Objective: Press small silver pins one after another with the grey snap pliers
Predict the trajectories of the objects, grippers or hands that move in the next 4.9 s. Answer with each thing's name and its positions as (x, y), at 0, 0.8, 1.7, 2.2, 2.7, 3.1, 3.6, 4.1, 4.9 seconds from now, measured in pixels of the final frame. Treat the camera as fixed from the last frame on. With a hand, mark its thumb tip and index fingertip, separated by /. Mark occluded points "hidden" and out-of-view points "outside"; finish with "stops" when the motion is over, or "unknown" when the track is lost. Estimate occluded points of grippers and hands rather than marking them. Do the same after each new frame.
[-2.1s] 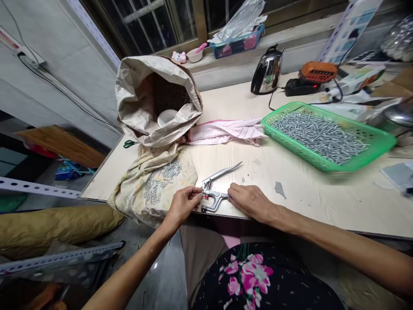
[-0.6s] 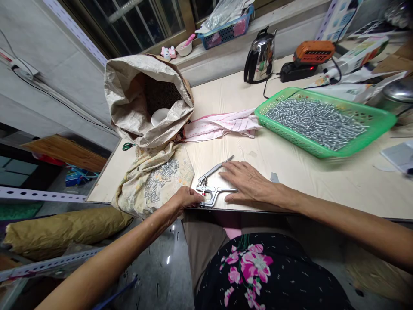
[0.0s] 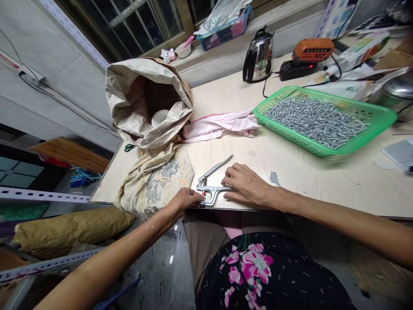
grey snap pliers: (213, 186) (212, 187) (211, 188) (212, 187) (212, 186) (213, 188) (224, 183) (223, 182) (211, 190)
left hand: (208, 197)/(201, 201) (191, 199)/(197, 200) (205, 198)/(201, 201) (209, 199)/(199, 203) (209, 200)/(201, 202) (205, 197)/(199, 204) (227, 192)/(228, 175) (227, 188)/(227, 179) (249, 218)/(239, 197)
right hand: (225, 195)/(227, 186) (230, 189)/(231, 193) (230, 190)/(231, 196) (227, 193)/(230, 191) (229, 198)/(221, 165) (229, 193)/(229, 178) (232, 191)/(231, 180) (229, 187)/(230, 178) (201, 199)/(204, 200)

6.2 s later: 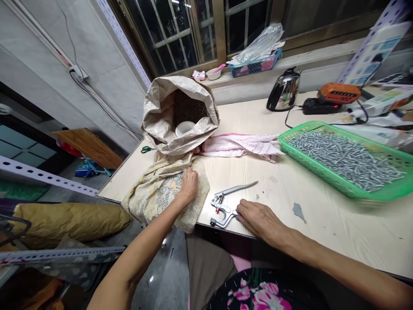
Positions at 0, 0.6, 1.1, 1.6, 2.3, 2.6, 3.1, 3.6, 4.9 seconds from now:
grey snap pliers: (227, 210) (228, 208) (229, 208) (228, 208) (227, 208) (227, 207) (226, 206) (228, 207) (238, 194)
small silver pin: hidden (210, 207) (216, 216) (217, 215) (217, 216) (217, 216) (216, 215) (216, 215) hidden
left hand: (192, 177)/(197, 180) (209, 201)/(205, 200) (218, 215)/(215, 219) (221, 216)/(215, 219) (219, 219)/(214, 222) (219, 218)/(212, 221) (221, 218)/(212, 219) (220, 218)/(214, 219) (245, 205)/(244, 185)
right hand: (239, 214)/(241, 218) (243, 214)/(243, 221) (245, 215)/(245, 223) (245, 214)/(244, 222) (245, 217)/(243, 224) (244, 214)/(242, 220) (239, 212)/(240, 215) (237, 216)/(240, 213) (252, 207)/(246, 182)

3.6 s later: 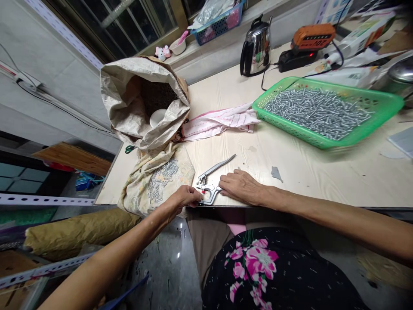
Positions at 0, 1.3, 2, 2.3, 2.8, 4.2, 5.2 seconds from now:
grey snap pliers: (212, 186) (221, 172) (226, 173) (215, 179) (214, 182) stops
small silver pin: hidden hidden hidden hidden hidden (189, 189) (205, 195)
left hand: (205, 198)/(200, 200) (228, 181)/(225, 162) (232, 177)/(229, 175) (244, 205)/(238, 184) (232, 222)/(228, 204) (184, 187)/(186, 188) (207, 194)/(205, 197)
right hand: (220, 192)/(224, 189) (235, 181)/(227, 159) (235, 174)/(236, 171) (231, 172)/(224, 164) (209, 196)/(213, 196) (231, 180)/(233, 185) (232, 182)/(235, 189)

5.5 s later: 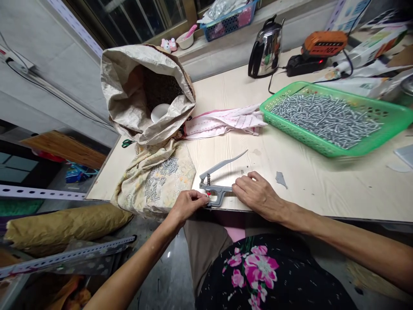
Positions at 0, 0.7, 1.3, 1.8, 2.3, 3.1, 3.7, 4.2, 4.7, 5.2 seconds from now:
grey snap pliers: (217, 186) (218, 186) (217, 186) (214, 184) (215, 186) (220, 186) (219, 186) (229, 183) (232, 182) (223, 175)
right hand: (237, 185)/(239, 192) (239, 184)/(239, 192) (226, 191)/(225, 189) (215, 199)/(208, 199) (217, 189)/(210, 186) (238, 199)/(230, 164) (235, 194)/(226, 171) (237, 195)/(229, 167) (238, 186)/(242, 186) (242, 177)/(233, 163)

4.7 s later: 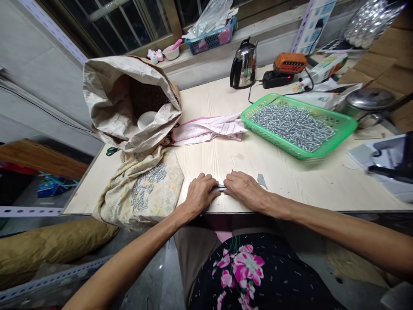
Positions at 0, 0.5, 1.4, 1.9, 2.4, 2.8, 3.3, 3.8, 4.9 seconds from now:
grey snap pliers: (219, 187) (210, 181) (210, 189) (196, 182) (200, 185) (201, 185) (203, 182) (203, 182) (205, 185)
small silver pin: hidden hidden hidden hidden hidden (165, 176) (165, 177) (152, 182) (196, 196)
left hand: (219, 194)/(217, 188) (228, 204)/(225, 185) (245, 215)/(241, 196) (207, 203)/(213, 197) (163, 178)/(165, 180) (167, 178)/(167, 176) (163, 176)/(165, 174) (151, 180)/(151, 181) (200, 195)/(191, 205)
right hand: (224, 190)/(228, 190) (227, 181)/(218, 169) unknown

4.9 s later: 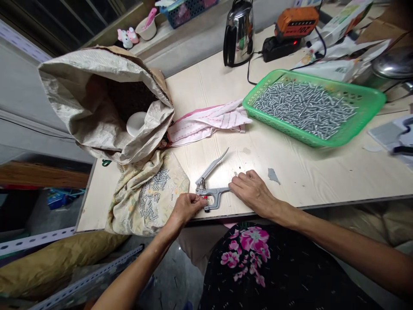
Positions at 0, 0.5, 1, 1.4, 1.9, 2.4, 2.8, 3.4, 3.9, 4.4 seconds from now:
grey snap pliers: (214, 188) (214, 190) (213, 190) (216, 187) (226, 180) (216, 176) (210, 187) (208, 186) (214, 188) (213, 189)
left hand: (210, 200)/(202, 210) (212, 204)/(207, 210) (212, 204)/(206, 209) (217, 198)/(213, 192) (227, 187)/(228, 179) (230, 190)/(232, 176) (249, 207)/(244, 187) (175, 205)/(176, 199) (171, 197)/(172, 196) (197, 199)/(195, 199)
right hand: (236, 184)/(235, 191) (228, 197)/(223, 177) (229, 193)/(217, 167) (229, 191)/(227, 176) (235, 183)/(235, 178) (232, 179)/(231, 170) (223, 159)/(226, 159) (198, 202)/(202, 203) (262, 141)/(253, 126) (236, 188)/(234, 195)

